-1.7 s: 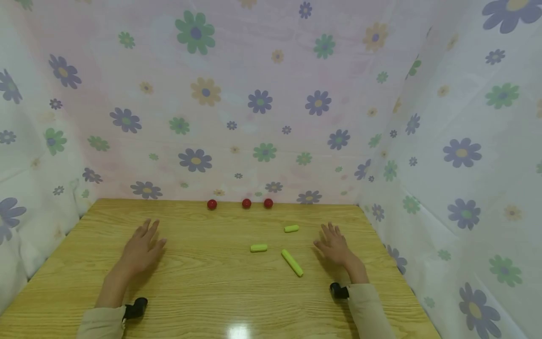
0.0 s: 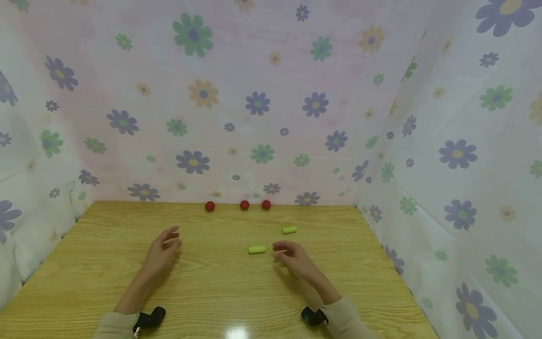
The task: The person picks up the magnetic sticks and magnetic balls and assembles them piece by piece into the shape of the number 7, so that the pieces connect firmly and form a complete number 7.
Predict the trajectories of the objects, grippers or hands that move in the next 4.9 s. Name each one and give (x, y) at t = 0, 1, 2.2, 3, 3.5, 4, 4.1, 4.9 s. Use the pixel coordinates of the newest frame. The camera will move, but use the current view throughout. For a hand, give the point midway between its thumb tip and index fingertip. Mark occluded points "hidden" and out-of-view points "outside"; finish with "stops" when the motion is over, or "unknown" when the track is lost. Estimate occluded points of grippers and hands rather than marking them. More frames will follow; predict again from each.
red magnetic ball: (209, 206) (209, 206) (209, 206) (209, 206) (210, 205) (208, 209) (206, 209) (211, 218)
left hand: (182, 234) (189, 225) (199, 217) (208, 203) (218, 203) (216, 209) (214, 209) (217, 217)
right hand: (280, 251) (271, 249) (265, 248) (263, 251) (263, 252) (264, 250) (264, 249) (262, 243)

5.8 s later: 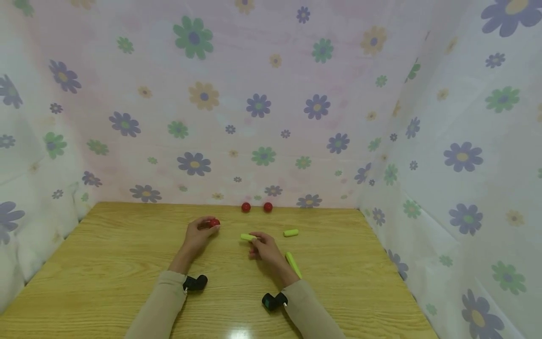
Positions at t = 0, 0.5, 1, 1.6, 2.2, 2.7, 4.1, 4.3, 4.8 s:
red magnetic ball: (214, 224) (217, 226) (220, 231) (228, 232) stops
left hand: (222, 223) (224, 226) (228, 231) (236, 232) stops

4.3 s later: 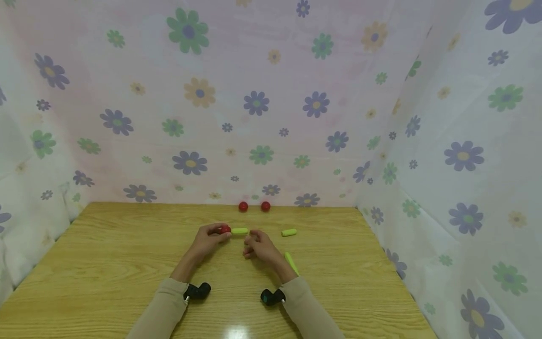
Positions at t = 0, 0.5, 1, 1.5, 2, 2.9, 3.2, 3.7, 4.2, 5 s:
right hand: (253, 236) (258, 241) (261, 242) (263, 241) (265, 237) (269, 227) (271, 223) (274, 215) (271, 209) (268, 206)

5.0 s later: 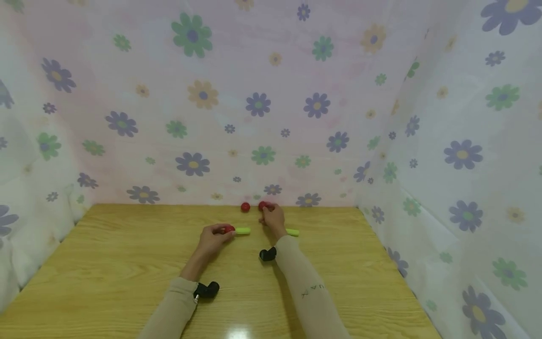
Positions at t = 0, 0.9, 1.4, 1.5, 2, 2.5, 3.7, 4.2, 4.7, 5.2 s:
red magnetic ball: (263, 205) (262, 206) (262, 206) (262, 206) (263, 206) (267, 206) (264, 212) (260, 217) (256, 223) (255, 226)
right hand: (269, 206) (269, 206) (267, 207) (267, 206) (267, 205) (271, 206) (267, 210) (266, 215) (261, 221) (260, 225)

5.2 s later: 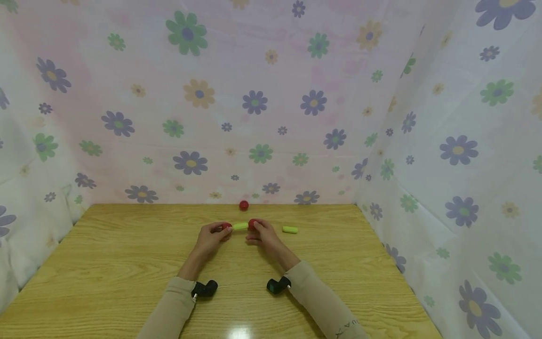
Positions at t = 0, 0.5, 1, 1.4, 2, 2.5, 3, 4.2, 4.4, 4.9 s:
long yellow-green magnetic stick: hidden hidden hidden hidden (293, 264) (293, 264) (293, 264) (283, 262) (281, 262) (276, 261)
right hand: (258, 223) (257, 227) (257, 227) (260, 226) (272, 225) (288, 232) (300, 246) (287, 259) (284, 259) (279, 257)

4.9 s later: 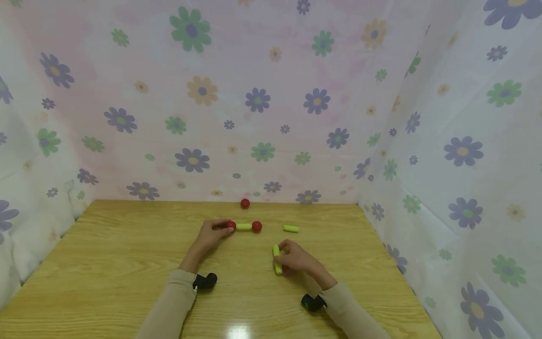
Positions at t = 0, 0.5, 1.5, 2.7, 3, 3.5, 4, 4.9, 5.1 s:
long yellow-green magnetic stick: (277, 260) (260, 253) (250, 242) stops
right hand: (280, 256) (265, 248) (255, 242) (253, 242) (255, 240) (256, 240) stops

